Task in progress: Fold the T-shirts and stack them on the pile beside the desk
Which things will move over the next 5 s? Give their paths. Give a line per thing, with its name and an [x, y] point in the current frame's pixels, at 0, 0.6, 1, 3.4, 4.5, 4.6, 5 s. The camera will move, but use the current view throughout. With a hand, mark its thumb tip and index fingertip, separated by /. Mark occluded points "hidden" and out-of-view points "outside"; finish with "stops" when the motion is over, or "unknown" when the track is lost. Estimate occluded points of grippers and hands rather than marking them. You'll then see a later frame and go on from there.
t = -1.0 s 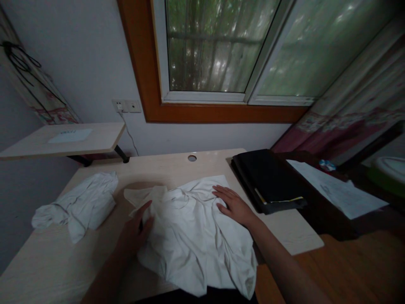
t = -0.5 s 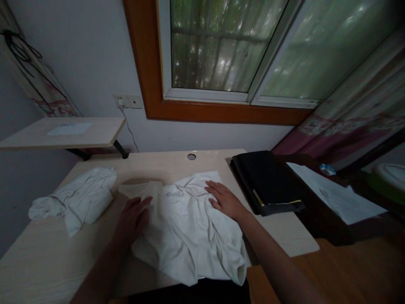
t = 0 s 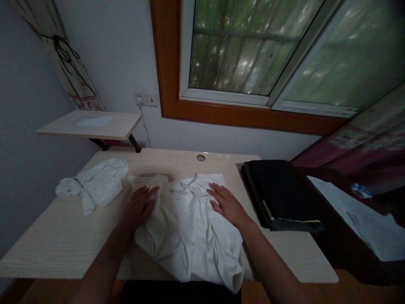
white T-shirt: [188, 225] [187, 228] [187, 228] [178, 221] [177, 191] [179, 184] [179, 180]
left hand: [151, 202]/[156, 189] [152, 202]/[154, 187] [146, 208]/[147, 192] [124, 191]/[130, 180] [148, 225]/[160, 210] [149, 212]/[156, 202] [158, 180]/[159, 178]
right hand: [213, 202]/[207, 192] [214, 200]/[208, 192] [220, 197]/[216, 192] [233, 182]/[228, 179] [213, 224]/[209, 222] [222, 204]/[220, 204] [225, 177]/[221, 176]

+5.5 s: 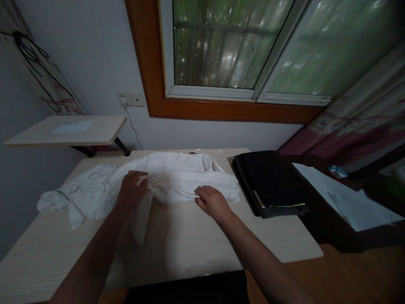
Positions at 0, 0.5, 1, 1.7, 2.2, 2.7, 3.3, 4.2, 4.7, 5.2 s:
white T-shirt: [172, 181] [173, 181] [173, 181] [172, 183] [171, 191] [179, 221] [179, 226] [177, 233] stops
left hand: [149, 179]/[149, 176] [160, 196]/[168, 189] [159, 187]/[161, 186] [158, 191]/[159, 193] [140, 208]/[140, 209] [155, 209]/[162, 207] [144, 242]/[153, 222] [150, 204]/[149, 206] [147, 182]/[149, 182] [152, 185]/[154, 185]
right hand: [199, 198]/[195, 195] [207, 183]/[201, 181] [198, 192]/[195, 183] [189, 197]/[187, 187] [226, 197]/[223, 194] [222, 205]/[216, 208] [219, 228]/[217, 220] [196, 194]/[195, 193] [205, 175]/[206, 172] [200, 188]/[197, 185]

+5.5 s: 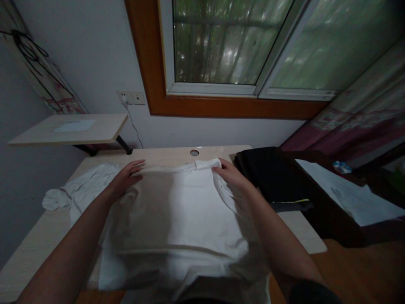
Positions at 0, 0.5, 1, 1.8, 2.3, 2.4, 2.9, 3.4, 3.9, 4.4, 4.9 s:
white T-shirt: [181, 226] [180, 225] [181, 222] [176, 222] [176, 223] [176, 223] [176, 221] [176, 217] stops
left hand: [143, 177]/[144, 162] [143, 175]/[147, 164] [149, 163]/[154, 158] [153, 191]/[156, 182] [151, 187]/[155, 178] [151, 186]/[155, 177] [162, 176]/[160, 169] [155, 172]/[152, 164] [154, 173]/[150, 163] stops
right hand: [213, 169]/[212, 168] [203, 176]/[206, 171] [212, 154]/[211, 153] [190, 184]/[189, 176] [214, 180]/[215, 172] [218, 179]/[219, 171] [194, 174]/[194, 166] [187, 173]/[189, 165] [210, 172]/[209, 164] [209, 167]/[207, 160] [228, 168]/[227, 164]

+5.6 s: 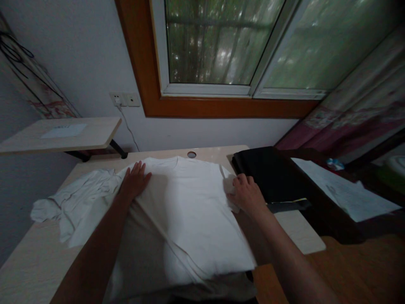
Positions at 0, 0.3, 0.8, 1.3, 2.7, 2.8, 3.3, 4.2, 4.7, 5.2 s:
left hand: [149, 175]/[144, 165] [148, 175]/[145, 166] [166, 180]/[169, 174] [184, 185]/[180, 176] [178, 188]/[177, 179] [176, 190]/[176, 181] [172, 195]/[176, 186] [175, 190]/[175, 181] stops
right hand: [232, 192]/[234, 184] [237, 191]/[237, 190] [224, 168]/[225, 166] [210, 189]/[210, 187] [228, 215]/[224, 205] [228, 214]/[225, 207] [227, 211]/[226, 211] [196, 166]/[199, 164] [202, 165]/[204, 162] [206, 163]/[202, 160]

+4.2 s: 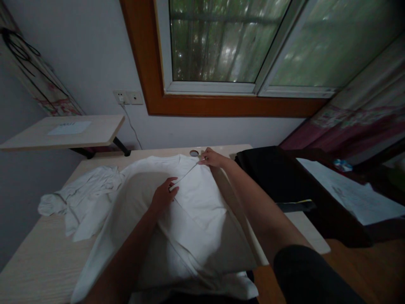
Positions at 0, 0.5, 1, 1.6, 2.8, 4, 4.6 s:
left hand: [178, 188]/[177, 180] [179, 189]/[178, 179] [177, 188]/[179, 181] [186, 196]/[188, 183] [170, 188]/[170, 175] [156, 190]/[155, 178] [155, 190]/[155, 178]
right hand: [198, 164]/[202, 163] [205, 164]/[206, 161] [208, 162]/[205, 158] [200, 178]/[202, 167] [193, 182]/[198, 171] [193, 184]/[195, 173] [205, 179]/[208, 170]

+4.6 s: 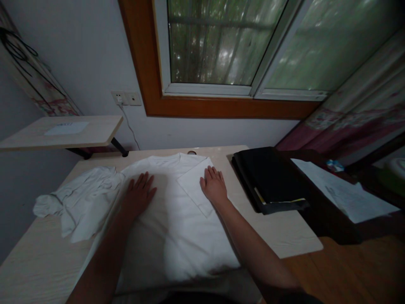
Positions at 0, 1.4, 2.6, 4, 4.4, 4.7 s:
left hand: [153, 190]/[153, 178] [154, 191]/[154, 179] [160, 175]/[156, 166] [155, 185]/[153, 174] [159, 173]/[155, 163] [158, 171]/[155, 162]
right hand: [203, 179]/[206, 170] [204, 169]/[202, 164] [217, 166]/[213, 160] [208, 175]/[209, 165] [197, 166]/[200, 157] [200, 164]/[202, 156]

